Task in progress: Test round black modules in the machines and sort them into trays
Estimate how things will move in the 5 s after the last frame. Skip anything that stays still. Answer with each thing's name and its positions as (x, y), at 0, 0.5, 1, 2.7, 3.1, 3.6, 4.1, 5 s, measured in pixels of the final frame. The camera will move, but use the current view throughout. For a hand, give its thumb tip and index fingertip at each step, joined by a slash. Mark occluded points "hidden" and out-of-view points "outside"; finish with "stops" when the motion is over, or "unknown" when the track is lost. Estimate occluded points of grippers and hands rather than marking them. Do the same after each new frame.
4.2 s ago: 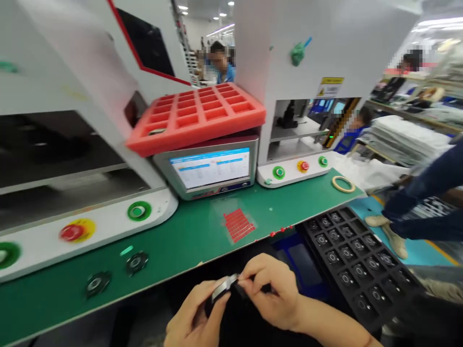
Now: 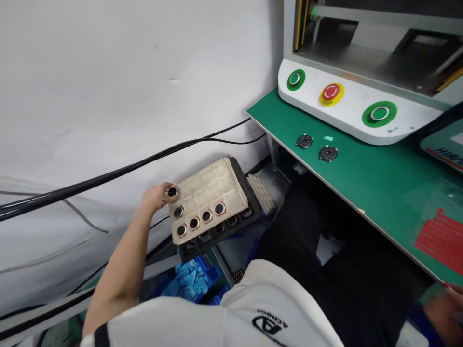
round black module with silver rim: (171, 192) (359, 242) outside outside outside outside outside outside
left hand: (180, 195)/(175, 188) (360, 250)/(345, 226) (448, 274)/(419, 241) (459, 326)/outside outside outside outside outside

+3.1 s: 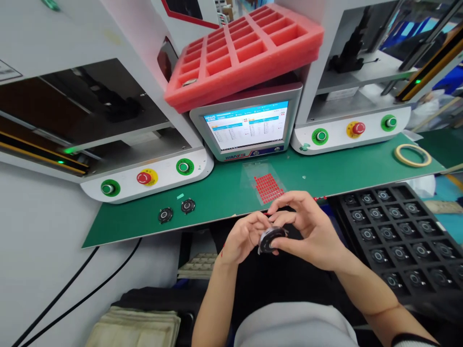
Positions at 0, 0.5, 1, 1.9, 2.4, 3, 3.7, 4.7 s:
round black module with silver rim: (271, 240) (264, 234) (271, 237) (265, 233) (253, 227) (257, 232) (268, 237) (269, 256)
left hand: (250, 229)/(272, 229) (273, 259)/(258, 217) (279, 262)/(265, 224) (275, 259)/(261, 224) (243, 219)/(259, 222) (257, 229)/(267, 228) (273, 242)/(277, 229) (256, 237)/(276, 245)
right hand: (272, 244)/(280, 207) (282, 231)/(296, 222) (278, 243)/(289, 227) (268, 242)/(277, 219) (281, 219)/(287, 218) (268, 230)/(265, 219) (268, 236)/(263, 229) (268, 277)/(274, 242)

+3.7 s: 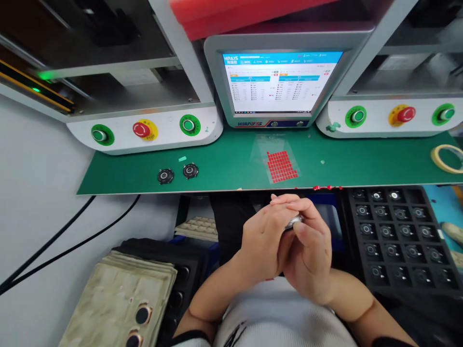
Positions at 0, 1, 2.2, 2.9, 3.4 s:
round black module with silver rim: (292, 224) (293, 245) (291, 233) (268, 181) (251, 170)
left hand: (300, 231)/(303, 216) (283, 223)/(301, 235) (286, 216)/(301, 229) (250, 170)/(272, 182) (218, 193)/(231, 198)
right hand: (290, 221)/(290, 214) (282, 264)/(310, 234) (285, 264)/(306, 227) (264, 193)/(283, 176) (247, 173)/(246, 168)

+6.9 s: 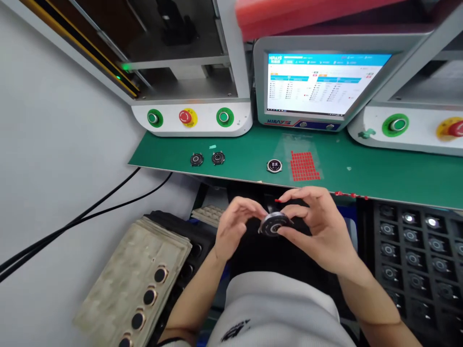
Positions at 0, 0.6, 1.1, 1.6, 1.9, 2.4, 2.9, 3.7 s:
round black module with silver rim: (274, 225) (283, 229) (280, 228) (288, 235) (288, 236) (287, 236) (283, 209) (275, 219)
left hand: (253, 231)/(258, 215) (287, 265)/(272, 216) (283, 257)/(262, 218) unknown
right hand: (279, 228)/(292, 199) (300, 231)/(319, 222) unknown

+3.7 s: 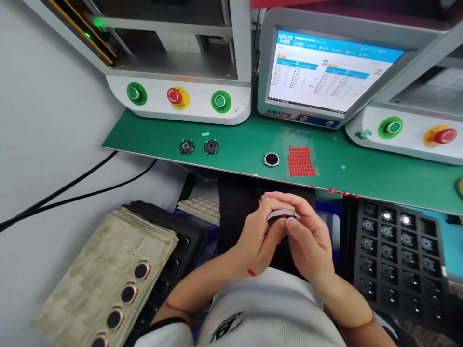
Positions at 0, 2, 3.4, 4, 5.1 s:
round black module with silver rim: (271, 159) (271, 159) (271, 159) (274, 149) (282, 141)
round black module with silver rim: (283, 217) (304, 251) (310, 196) (329, 160) (327, 162)
left hand: (286, 220)/(293, 215) (300, 225)/(318, 246) (286, 178)/(293, 185) (277, 154)/(279, 141) (190, 39)/(185, 34)
right hand: (288, 218)/(282, 199) (296, 266)/(330, 247) (301, 206)/(331, 185) (326, 167)/(328, 151) (360, 161)/(363, 151)

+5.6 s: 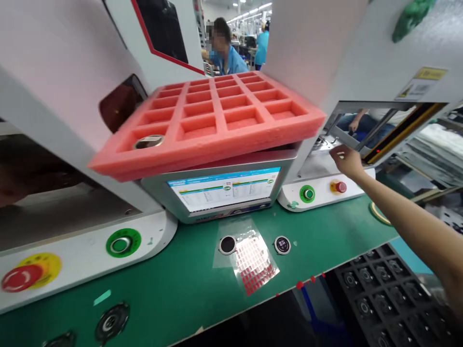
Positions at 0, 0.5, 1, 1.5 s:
round black module with silver rim: (69, 223) (118, 273) (200, 301) (201, 298)
round black module with silver rim: (316, 142) (315, 139) (334, 200) (318, 240)
right hand: (326, 151)/(328, 153) (313, 135)/(313, 134) (333, 206)/(337, 191) (308, 253)/(307, 239)

